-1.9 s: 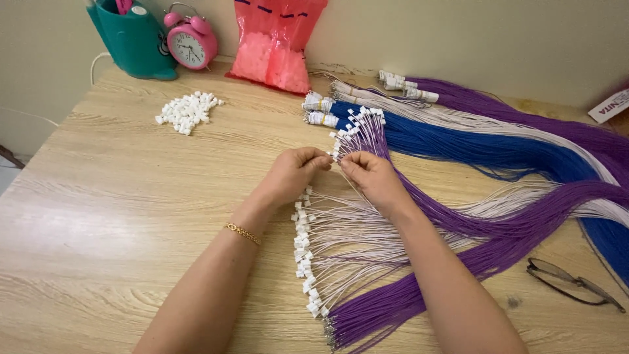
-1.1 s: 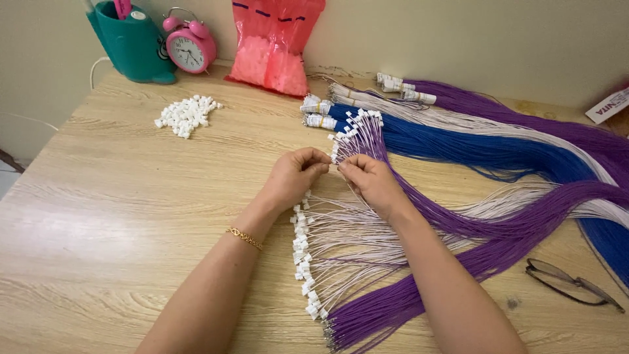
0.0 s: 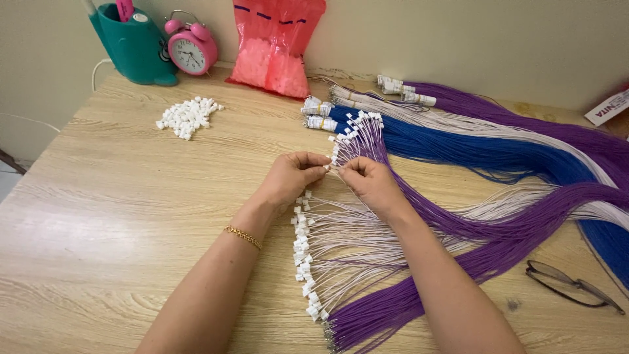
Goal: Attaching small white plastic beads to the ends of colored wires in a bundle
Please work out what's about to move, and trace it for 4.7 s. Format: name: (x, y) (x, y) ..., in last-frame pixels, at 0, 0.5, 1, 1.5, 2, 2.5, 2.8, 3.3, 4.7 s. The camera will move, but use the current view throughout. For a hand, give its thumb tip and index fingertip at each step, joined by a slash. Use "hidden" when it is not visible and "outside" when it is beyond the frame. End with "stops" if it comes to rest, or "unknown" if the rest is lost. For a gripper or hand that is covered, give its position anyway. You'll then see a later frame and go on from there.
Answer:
right hand: (343, 177)/(341, 174) (342, 177)/(341, 173) (341, 177)/(340, 171) (339, 179)/(339, 174) (339, 177)/(339, 173) (338, 176)/(336, 175) (337, 179)/(335, 176) (338, 178)/(336, 176) (340, 194)/(345, 188)

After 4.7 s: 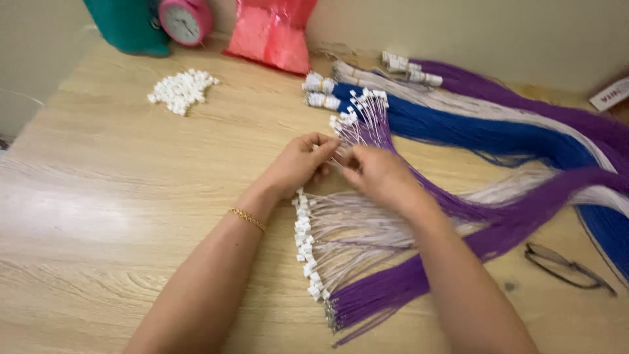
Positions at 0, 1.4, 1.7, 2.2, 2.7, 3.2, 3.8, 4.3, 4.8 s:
left hand: (336, 142)/(337, 148) (332, 150)/(338, 145) (331, 151)/(336, 149) (332, 158)/(341, 145) (331, 154)/(344, 138) (326, 156)/(340, 140) (340, 147)/(340, 143) (337, 145)/(332, 146) (334, 144)/(337, 143)
right hand: (342, 174)/(348, 167) (379, 188)/(375, 186) (346, 158)/(343, 157) (347, 153)/(346, 153) (340, 158)/(344, 156) (349, 147)/(355, 146) (346, 150)/(349, 151) (349, 155)/(347, 155) (351, 156)/(346, 157)

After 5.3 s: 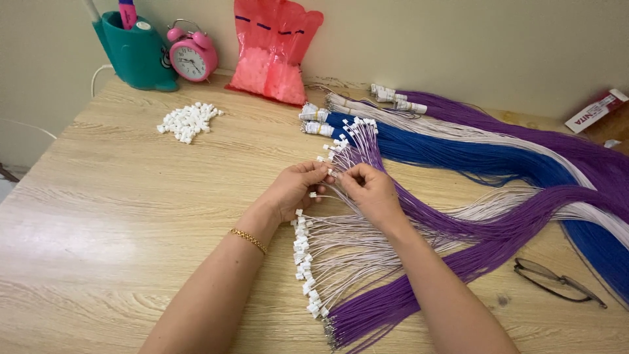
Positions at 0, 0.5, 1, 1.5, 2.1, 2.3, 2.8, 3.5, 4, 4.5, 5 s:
right hand: (341, 180)/(341, 182) (341, 178)/(341, 179) (343, 178)/(340, 183) (345, 176)/(342, 183) (341, 176)/(341, 183) (341, 176)/(339, 181) (338, 174)/(338, 182) (354, 169)/(348, 160) (356, 311)/(358, 299) (361, 311)/(368, 300) (377, 265)/(376, 267)

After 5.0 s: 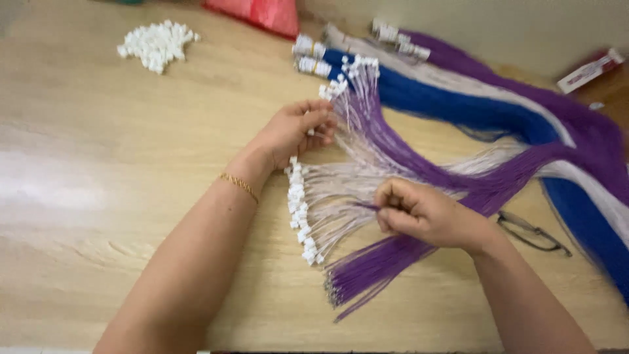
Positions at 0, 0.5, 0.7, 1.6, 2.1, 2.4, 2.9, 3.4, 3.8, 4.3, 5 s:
small bunch of purple wires: (375, 207) (341, 138) (318, 134) (346, 117) (353, 115) stops
left hand: (328, 112)/(332, 106) (325, 94)/(330, 97) (320, 93)/(334, 100) (333, 105)/(332, 111) (332, 107)/(330, 115) (328, 108)/(329, 113) stops
right hand: (378, 213)/(376, 215) (345, 145)/(348, 153) (322, 147)/(321, 151) (346, 122)/(341, 128) (342, 122)/(342, 121) stops

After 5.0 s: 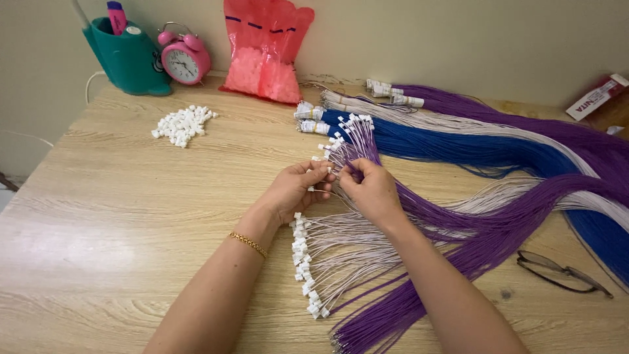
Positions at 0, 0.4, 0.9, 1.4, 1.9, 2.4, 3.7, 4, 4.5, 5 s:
white wire with white connector: hidden hidden hidden (312, 172) (312, 173) (315, 169) (324, 163) (325, 165) stops
small bunch of purple wires: (351, 170) (347, 171) (337, 170) (339, 172) (343, 171) (348, 169) stops

